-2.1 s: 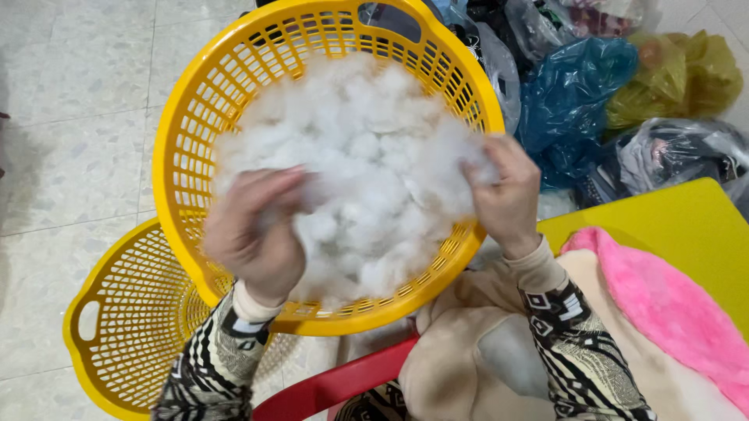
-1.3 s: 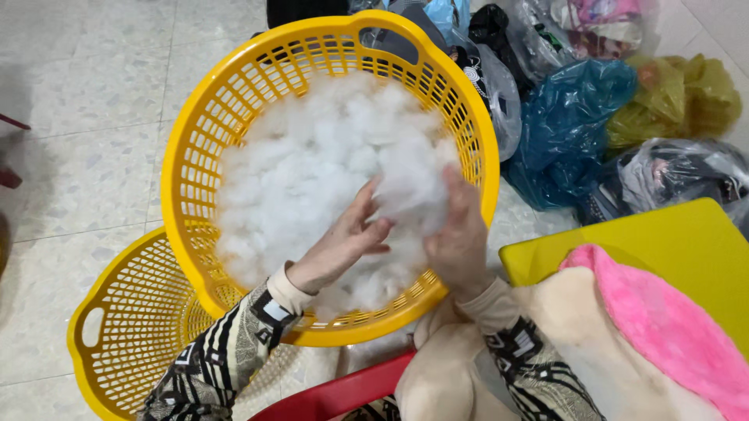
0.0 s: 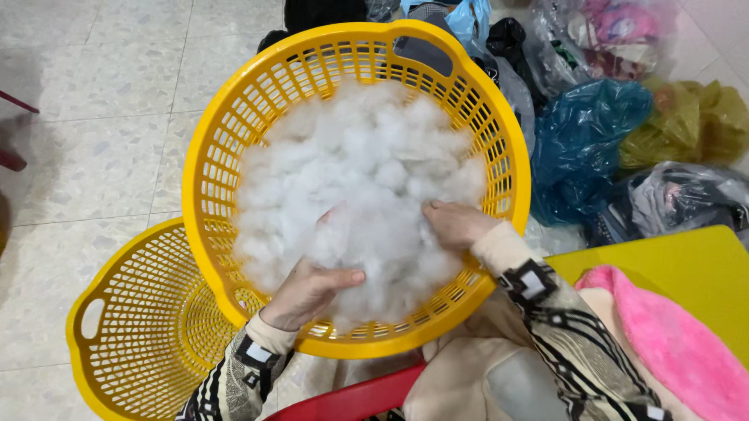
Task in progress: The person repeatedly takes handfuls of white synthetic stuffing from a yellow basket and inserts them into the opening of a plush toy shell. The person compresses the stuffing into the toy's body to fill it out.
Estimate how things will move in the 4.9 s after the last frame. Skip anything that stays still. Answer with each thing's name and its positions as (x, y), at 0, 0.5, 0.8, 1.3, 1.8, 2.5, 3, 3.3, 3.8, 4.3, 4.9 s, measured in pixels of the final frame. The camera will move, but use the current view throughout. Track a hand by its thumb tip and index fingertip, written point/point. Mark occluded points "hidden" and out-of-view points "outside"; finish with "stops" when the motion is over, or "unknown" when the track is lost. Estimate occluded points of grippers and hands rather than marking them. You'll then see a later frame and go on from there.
clump of white stuffing: (365, 240) (374, 257) (400, 234) (382, 231) (389, 232) (391, 209) (399, 238) (399, 236) (391, 233) (318, 200) (384, 208)
left hand: (358, 277)/(347, 207) (385, 272)/(385, 268) (372, 284)/(373, 279) (355, 262)/(348, 192) (397, 241)/(392, 235) (378, 205)/(391, 187) (350, 168)/(340, 126) (339, 201)/(335, 176) (378, 226)/(387, 217) (307, 207)/(302, 209) (353, 224)/(348, 182)
right hand: (442, 225)/(429, 213) (384, 231)/(375, 219) (460, 156)/(462, 155) (412, 205)/(411, 198) (555, 107)/(557, 120) (394, 219)/(393, 193) (420, 231)/(415, 217) (427, 224)/(417, 215) (413, 216)/(412, 212) (439, 103)/(450, 109) (433, 148)/(408, 138)

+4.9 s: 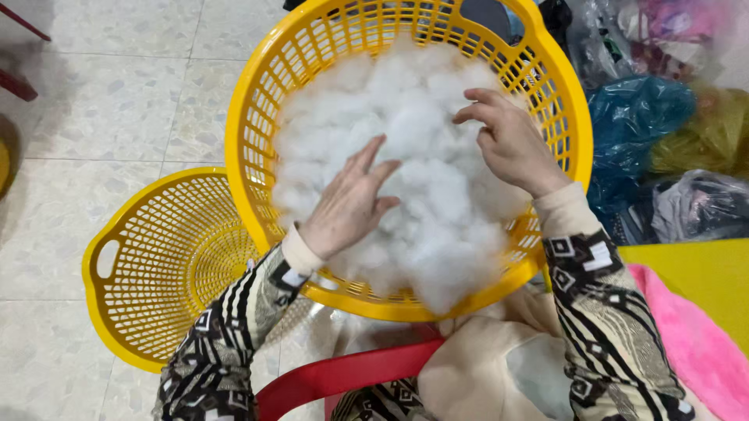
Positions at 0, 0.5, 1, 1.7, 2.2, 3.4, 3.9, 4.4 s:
clump of white stuffing: (433, 193) (446, 226) (432, 213) (454, 208) (570, 197) (457, 220) (460, 219) (413, 232)
left hand: (398, 206)/(398, 162) (410, 217)/(423, 209) (377, 167)/(392, 159) (403, 187)/(395, 147) (424, 232)/(425, 213) (389, 101)/(400, 65) (422, 159)/(414, 130) (405, 257)/(394, 226)
right hand: (486, 135)/(461, 122) (451, 288)/(466, 171) (456, 230)/(443, 211) (494, 208)/(481, 194) (610, 190)/(540, 179) (464, 237)/(470, 208) (480, 229)/(484, 201) (537, 134)/(546, 106)

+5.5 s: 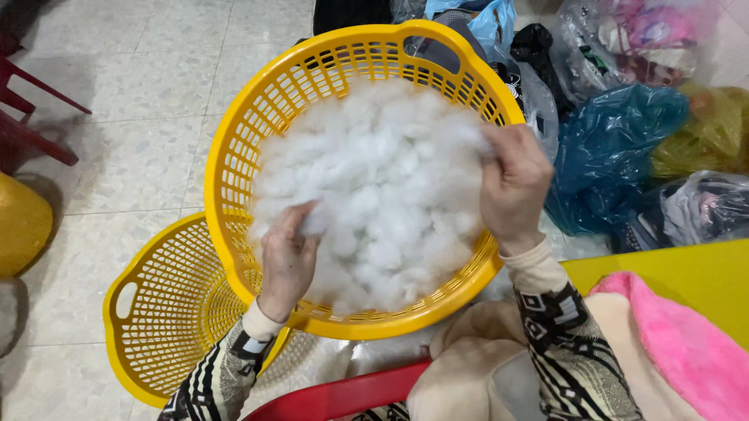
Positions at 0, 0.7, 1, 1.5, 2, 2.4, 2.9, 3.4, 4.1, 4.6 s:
cream and pink plush toy shell: (591, 357) (591, 357) (591, 357) (623, 404) (627, 402) (626, 395) (613, 382) (578, 348) stops
wad of white stuffing: hidden hidden (599, 388) (580, 399) (569, 386) (586, 407) outside (562, 252) (457, 224) (470, 195)
left hand: (316, 237)/(316, 206) (364, 264)/(380, 205) (424, 278)/(433, 209) (529, 370)/(553, 357) outside/(574, 334) outside/(583, 371) (561, 414)/(563, 337) (486, 269)/(473, 232) (358, 194)/(361, 197) (404, 250)/(413, 218)
right hand: (487, 152)/(482, 131) (528, 241)/(531, 186) (672, 407)/(708, 347) outside/(649, 395) (584, 408)/(578, 372) (616, 418)/(620, 385) outside (595, 235)/(590, 213) (468, 228)/(465, 210) (460, 204)/(483, 168)

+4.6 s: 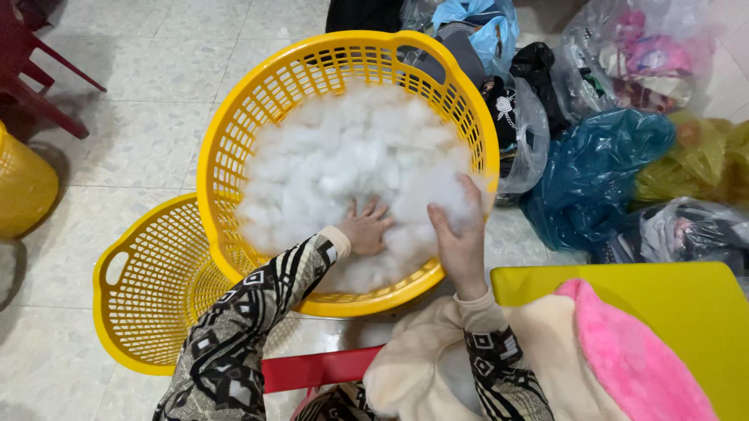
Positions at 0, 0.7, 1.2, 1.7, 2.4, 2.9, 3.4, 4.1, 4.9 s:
wad of white stuffing: (439, 199) (363, 210) (366, 222) (260, 214) (279, 213) (278, 208) (358, 207) (389, 201) (430, 196)
left hand: (384, 248)/(396, 219) (370, 204)/(368, 188) (353, 227)/(356, 209) (245, 219)/(260, 203) (284, 211)/(286, 203) (279, 216)/(298, 219) (332, 214)/(327, 179) (321, 101)/(316, 105) (347, 125)/(347, 112)
right hand: (430, 206)/(456, 175) (392, 254)/(410, 192) (409, 203)/(410, 203) (408, 201)/(398, 185) (410, 193)/(411, 197) (394, 229)/(386, 192) (360, 226)/(371, 180) (378, 222)/(394, 233) (422, 210)/(425, 198)

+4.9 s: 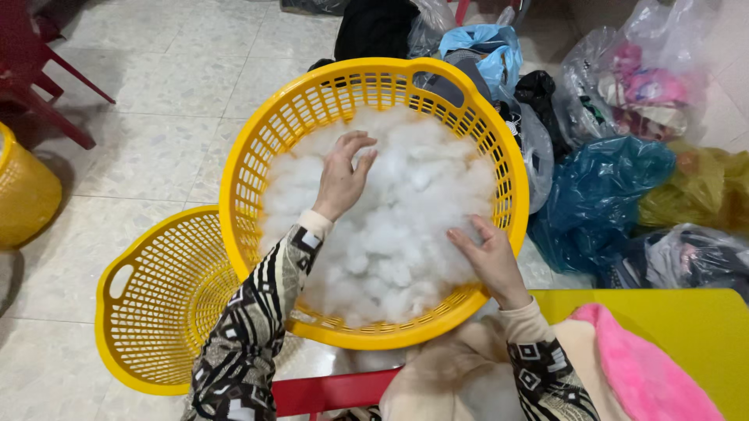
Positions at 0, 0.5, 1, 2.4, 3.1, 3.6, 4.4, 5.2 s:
wad of white stuffing: (456, 222) (391, 212) (441, 215) (309, 236) (356, 245) (297, 238) (415, 239) (402, 250)
left hand: (373, 153)/(373, 140) (375, 187)/(379, 183) (403, 255)/(409, 216) (320, 236)/(303, 214) (357, 254)/(351, 237) (309, 240)/(304, 229) (296, 202)/(297, 198) (398, 258)/(396, 231)
right hand: (448, 236)/(449, 223) (398, 219)/(399, 216) (459, 207)/(466, 195) (398, 282)/(391, 258) (371, 263)/(371, 252) (434, 234)/(416, 205) (429, 240)/(428, 227) (414, 246)/(413, 245)

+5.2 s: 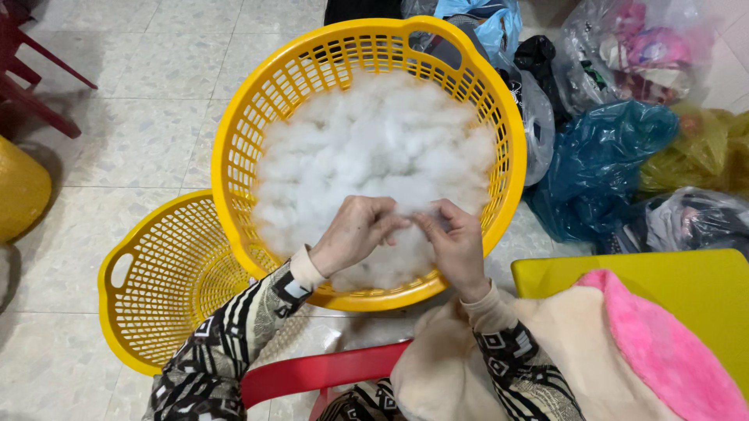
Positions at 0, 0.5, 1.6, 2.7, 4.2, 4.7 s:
cream and pink plush toy shell: (562, 351) (562, 351) (586, 395) (584, 397) (607, 411) outside
left hand: (406, 228)/(402, 201) (406, 263)/(409, 197) (500, 358)/(529, 344) (528, 408)/(524, 311) outside/(522, 326) outside/(527, 376)
right hand: (421, 216)/(420, 215) (413, 231)/(420, 178) (529, 420)/(598, 377) (512, 381)/(511, 354) (526, 400)/(524, 382) outside/(607, 412)

